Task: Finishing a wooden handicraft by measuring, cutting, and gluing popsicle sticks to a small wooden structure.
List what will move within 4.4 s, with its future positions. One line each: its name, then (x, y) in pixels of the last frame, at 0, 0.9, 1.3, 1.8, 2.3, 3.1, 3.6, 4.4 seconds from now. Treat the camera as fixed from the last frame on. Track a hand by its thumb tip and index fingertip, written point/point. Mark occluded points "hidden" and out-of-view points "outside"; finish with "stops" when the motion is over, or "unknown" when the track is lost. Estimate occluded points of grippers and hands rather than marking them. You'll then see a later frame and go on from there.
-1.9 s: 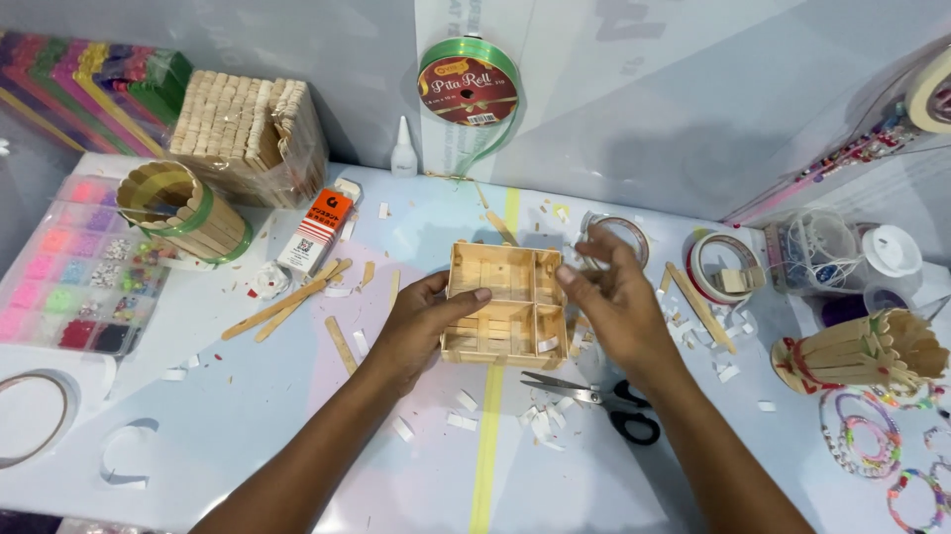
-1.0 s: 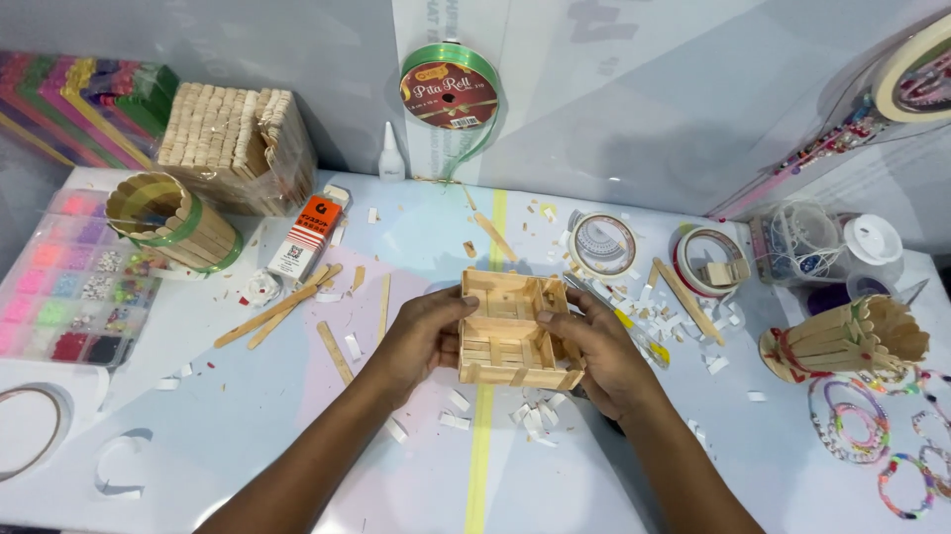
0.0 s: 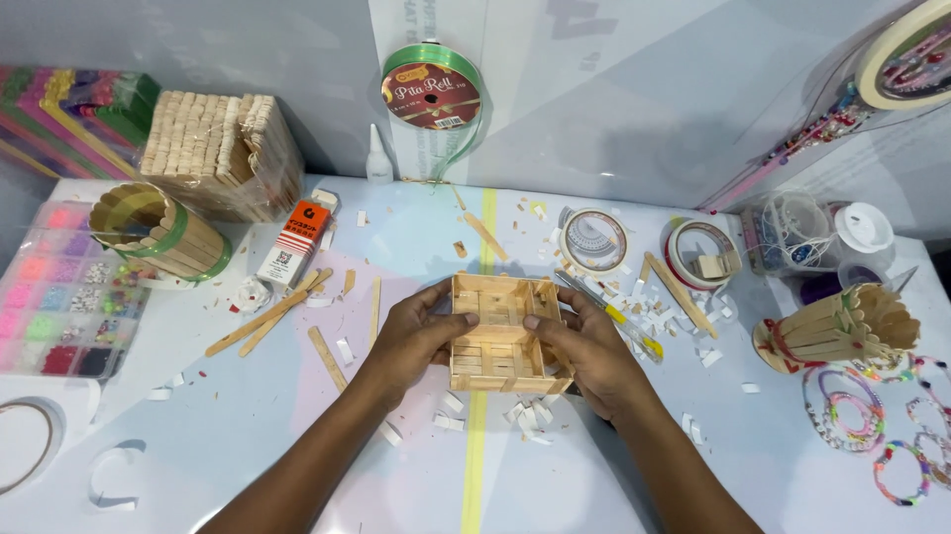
wooden popsicle-stick box with compartments: (508, 332) (510, 322) (505, 323) (502, 322) (504, 313) (510, 309) (517, 313) (523, 341)
left hand: (478, 317)/(459, 280) (485, 317)/(463, 267) (486, 317)/(461, 265) (485, 319)/(459, 266) (483, 330)/(454, 248) (485, 346)/(446, 246) (492, 349)/(451, 246) (493, 362)/(460, 263)
right hand: (520, 324)/(543, 295) (523, 320)/(531, 285) (550, 293)/(532, 281) (538, 301)/(530, 284) (551, 310)/(541, 266) (542, 350)/(548, 268) (532, 364)/(546, 273) (535, 360)/(561, 279)

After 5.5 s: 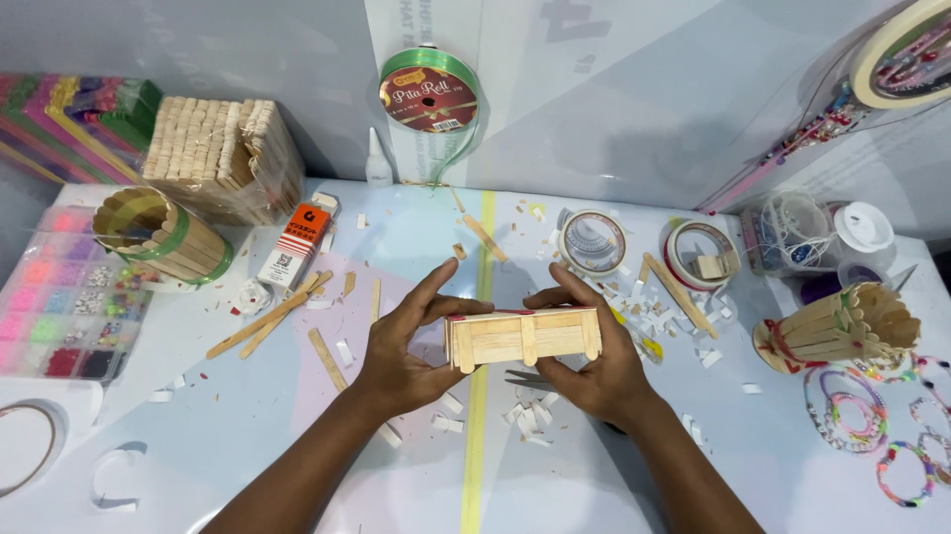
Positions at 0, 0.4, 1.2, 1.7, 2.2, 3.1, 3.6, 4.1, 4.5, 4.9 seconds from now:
wooden popsicle-stick box with compartments: (523, 337) (518, 330) (511, 320) (498, 314) (511, 318) (505, 311) (488, 313) (473, 307) stops
left hand: (486, 355)/(451, 260) (489, 356)/(447, 253) (486, 355)/(436, 245) (468, 325)/(435, 243) (444, 295)/(451, 260) (441, 285)/(448, 264) (440, 291)/(440, 268) (437, 290)/(433, 266) (432, 288)/(426, 263) (429, 284)/(424, 264)
right hand: (536, 354)/(562, 269) (530, 352)/(559, 269) (533, 355)/(567, 271) (533, 318)/(549, 260) (564, 295)/(537, 284) (560, 294)/(536, 288) (534, 314)/(533, 287) (483, 313)/(470, 300) (473, 311)/(466, 313) (478, 292)/(468, 289)

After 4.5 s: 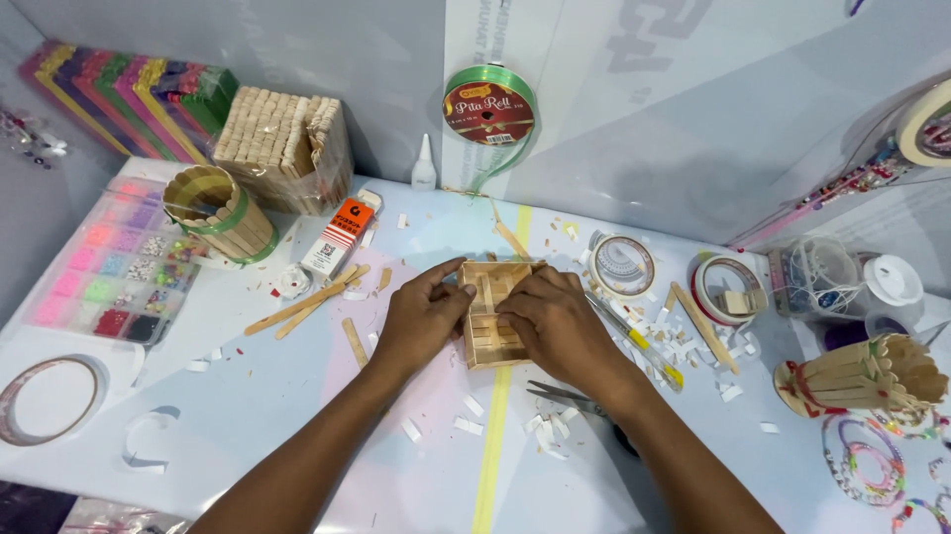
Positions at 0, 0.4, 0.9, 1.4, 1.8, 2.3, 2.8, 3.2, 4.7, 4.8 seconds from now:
wooden popsicle-stick box with compartments: (502, 311) (505, 315) (513, 308) (513, 308) (513, 308) (522, 284) (528, 256) stops
short cut popsicle stick piece: (492, 313) (501, 300) (501, 300) (513, 365) (510, 357) (506, 347) (509, 360) (509, 346) (501, 377) (500, 376)
yellow utility knife: (636, 338) (636, 338) (636, 338) (636, 338) (636, 338) (637, 330) (619, 330) (609, 335) (568, 316) (566, 312)
black-handled scissors: (587, 403) (587, 403) (587, 403) (587, 403) (604, 405) stops
left hand: (471, 290)/(465, 266) (469, 287)/(463, 268) (484, 292)/(495, 279) (517, 342)/(526, 338) (527, 381)/(532, 374) (510, 332)/(524, 324) (514, 336)/(523, 328) (511, 331)/(516, 322) (485, 335)/(486, 347) (483, 334)/(482, 341)
right hand: (507, 317)/(502, 319) (517, 299)/(508, 295) (521, 323)/(513, 312) (548, 360)/(540, 343) (592, 419)/(600, 413) (626, 341)/(634, 317) (623, 351)/(629, 343) (601, 351)/(609, 344) (562, 321)/(561, 292) (565, 320)/(567, 287)

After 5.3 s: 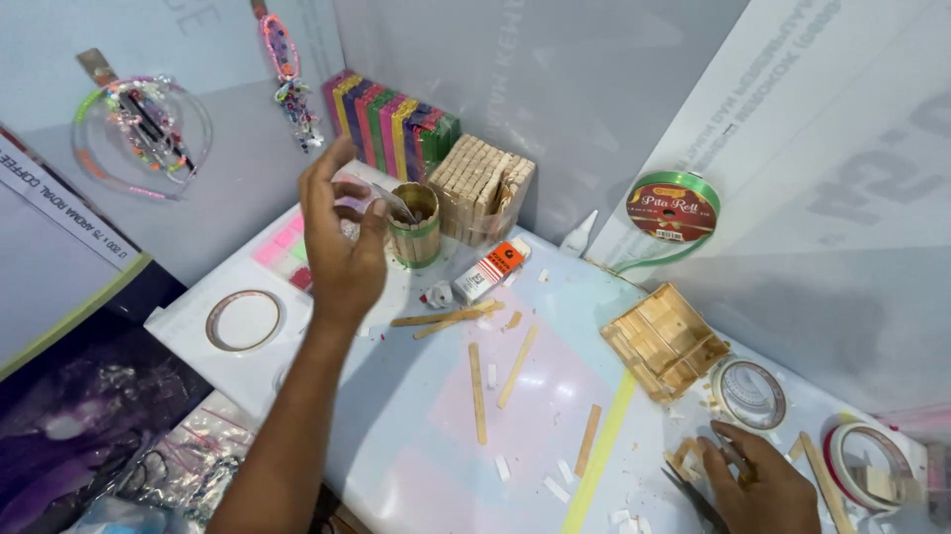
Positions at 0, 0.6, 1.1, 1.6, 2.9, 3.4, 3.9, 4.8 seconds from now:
short cut popsicle stick piece: (588, 439) (588, 439) (588, 439) (588, 439) (588, 439) (588, 439) (591, 437) (605, 455)
yellow utility knife: (733, 454) (673, 462) (724, 477) (768, 450) (768, 450) (768, 450) (768, 450) (687, 456)
clear plastic ruler: (392, 205) (366, 165) (547, 396) (627, 462) (631, 441) (565, 476) (536, 449) (563, 466)
left hand: (381, 198)/(347, 143) (338, 146)/(342, 147) (622, 531)/outside outside (567, 494)/(577, 481) (586, 454)/(580, 388) (561, 425)/(560, 367) (583, 451)/(601, 410)
right hand: (705, 451)/(717, 429) (659, 481)/(657, 453) (647, 495)/(634, 470) (638, 487)/(629, 480) (672, 454)/(680, 451) (608, 478)/(623, 495) (587, 470)/(599, 402) (662, 477)/(657, 453)

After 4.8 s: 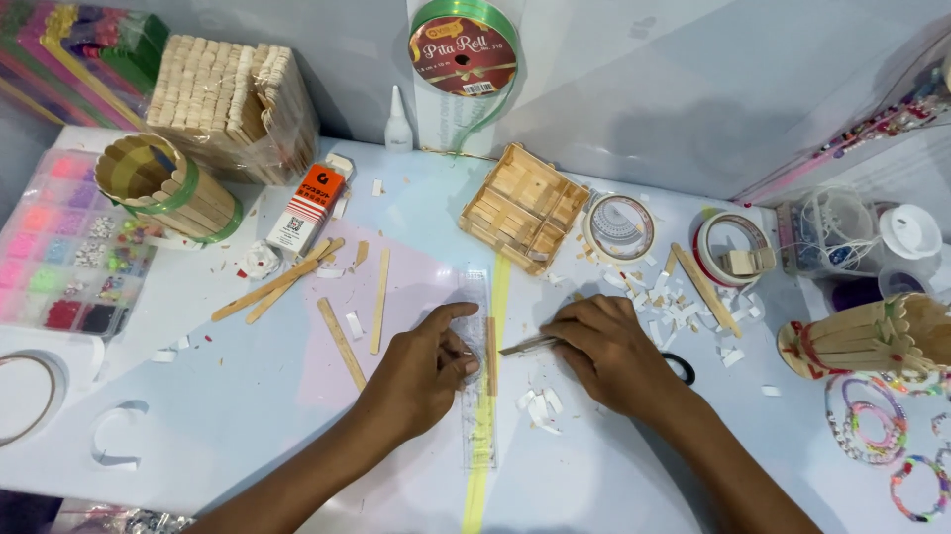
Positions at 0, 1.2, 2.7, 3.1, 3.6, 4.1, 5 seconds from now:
yellow utility knife: (547, 340) (577, 328) stops
left hand: (468, 362)/(477, 311) (466, 318)/(472, 271) (478, 316)/(476, 261) (479, 338)/(478, 262) (477, 337)/(477, 262) (478, 339)/(478, 262) (477, 339)/(483, 302)
right hand: (554, 349)/(543, 330) (486, 472)/(509, 406) (481, 473)/(506, 420) (482, 470)/(506, 418) (481, 471)/(508, 418) (482, 473)/(501, 408) (483, 474)/(499, 399)

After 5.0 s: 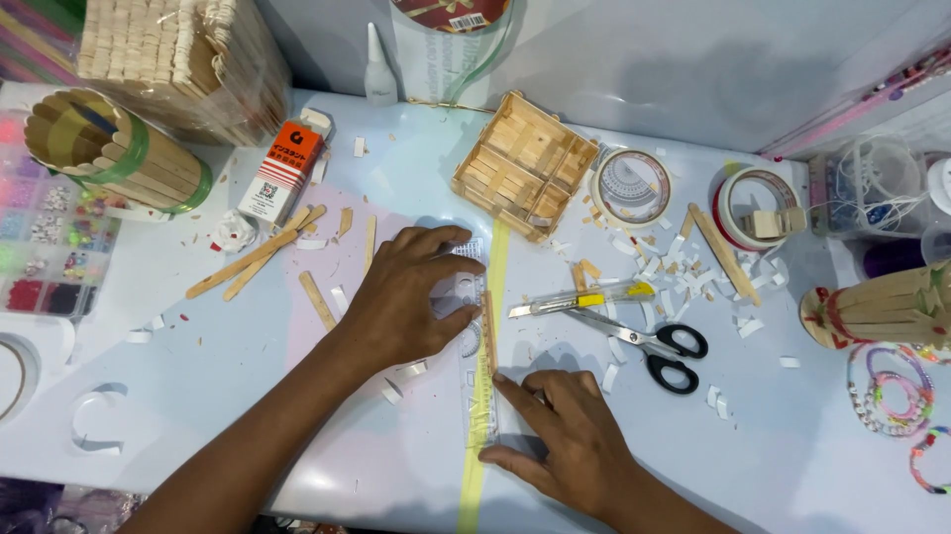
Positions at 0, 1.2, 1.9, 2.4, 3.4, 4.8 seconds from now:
clear plastic ruler: (475, 344) (476, 345) (476, 345) (477, 346) (476, 346) (487, 393)
left hand: (475, 314)/(481, 274) (482, 330)/(483, 268) (486, 340)/(481, 261) (486, 340)/(481, 265) (484, 355)/(478, 286) (488, 374)/(493, 269)
right hand: (483, 455)/(498, 379) (484, 451)/(494, 383) (484, 451)/(494, 383) (483, 450)/(495, 383) (484, 449)/(493, 381) (347, 253)/(328, 217)

